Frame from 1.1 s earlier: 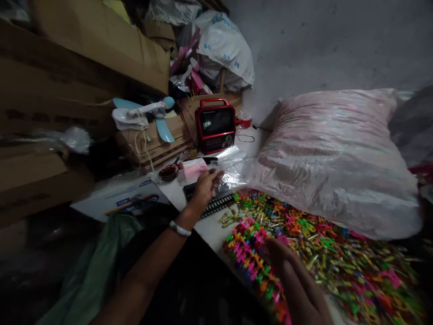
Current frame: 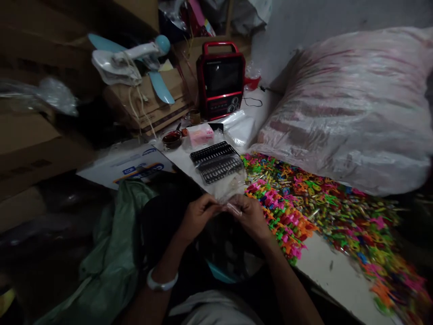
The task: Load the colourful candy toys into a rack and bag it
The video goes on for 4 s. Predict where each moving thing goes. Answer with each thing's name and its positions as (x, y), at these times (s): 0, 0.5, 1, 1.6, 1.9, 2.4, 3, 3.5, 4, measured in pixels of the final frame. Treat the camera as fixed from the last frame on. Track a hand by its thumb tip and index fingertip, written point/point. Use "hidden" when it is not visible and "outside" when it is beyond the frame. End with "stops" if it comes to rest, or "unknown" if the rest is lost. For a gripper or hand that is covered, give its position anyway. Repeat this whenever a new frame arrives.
black rack of colourful candy toys: (279, 217) (279, 217) (279, 217) (279, 217) (279, 217) (279, 217) (279, 217) (270, 215) (267, 225)
clear plastic bag: (223, 179) (226, 178) (215, 185) (229, 178) (243, 164) (263, 177) (251, 162) (253, 176) (255, 177)
left hand: (220, 204)/(217, 207) (229, 208)/(221, 195) unknown
right hand: (226, 205)/(231, 214) (228, 204)/(230, 215) (234, 209)/(237, 215) (261, 178)/(257, 168) (275, 171)/(270, 163) (282, 200)/(274, 191) (277, 171)/(273, 168) (275, 191)/(268, 184) (275, 194)/(269, 190)

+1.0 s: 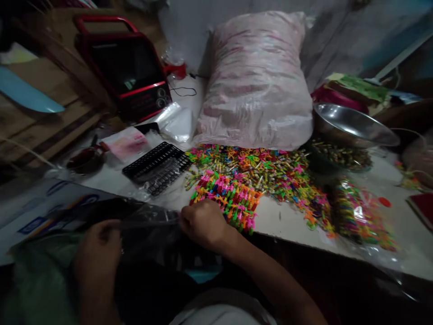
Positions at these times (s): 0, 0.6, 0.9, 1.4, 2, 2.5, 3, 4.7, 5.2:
black rack of colourful candy toys: (227, 200) (227, 200) (227, 200) (227, 200) (227, 200) (217, 207) (220, 217) (229, 303) (228, 283)
clear plastic bag: (154, 200) (170, 186) (185, 164) (211, 168) (195, 158) (202, 170) (207, 170) (210, 182) (209, 185)
right hand: (185, 216)/(191, 221) (204, 173)/(199, 163) (219, 159)/(214, 153) (232, 184)/(225, 178) (224, 157)/(220, 155) (226, 177)/(220, 173) (228, 180)/(223, 177) (226, 213)/(224, 209) (235, 233)/(228, 234)

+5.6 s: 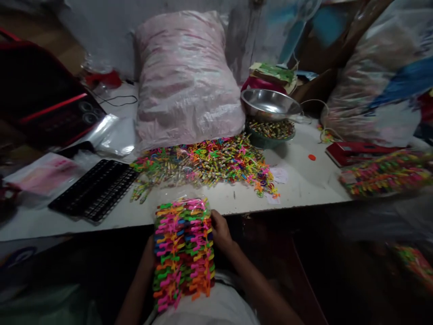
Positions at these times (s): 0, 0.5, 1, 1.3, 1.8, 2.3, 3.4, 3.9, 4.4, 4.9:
black rack of colourful candy toys: (184, 251) (186, 243) (181, 232) (186, 230) (185, 228) (148, 183) (130, 166) (77, 214) (102, 224) (79, 208)
clear plastic bag: (179, 185) (182, 194) (177, 193) (184, 206) (184, 210) (159, 182) (172, 167) (138, 193) (138, 207) (139, 190)
small white paper label: (279, 174) (279, 174) (279, 174) (279, 174) (279, 174) (279, 174) (275, 157) (188, 167) (183, 172) (178, 177)
right hand: (206, 222)/(203, 222) (213, 213)/(213, 211) (210, 226)/(204, 223) (216, 240)/(211, 238) (215, 233)/(212, 234) (205, 157)/(206, 161) (256, 158)/(268, 150) (160, 178)/(161, 163) (133, 182)/(168, 187) (163, 169)/(151, 135)

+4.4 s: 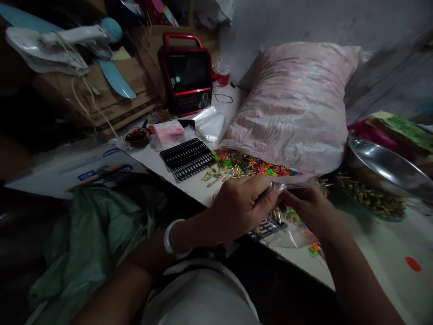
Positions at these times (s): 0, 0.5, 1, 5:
black rack of colourful candy toys: (269, 217) (270, 202) (284, 221) hidden
clear plastic bag: (284, 217) (285, 202) (286, 229) hidden
left hand: (277, 191)/(266, 202) (261, 182)/(251, 194) (273, 184)/(262, 191) (280, 250)/(270, 250)
right hand: (272, 189)/(281, 204) (307, 196)/(319, 166) (316, 199)/(306, 183) unknown

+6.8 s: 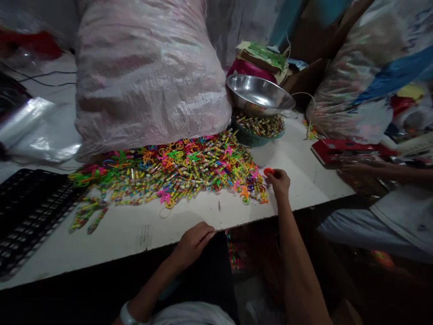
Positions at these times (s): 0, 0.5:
small orange disc: (269, 172) (283, 175)
right hand: (267, 171)/(270, 171) (283, 174)/(285, 176)

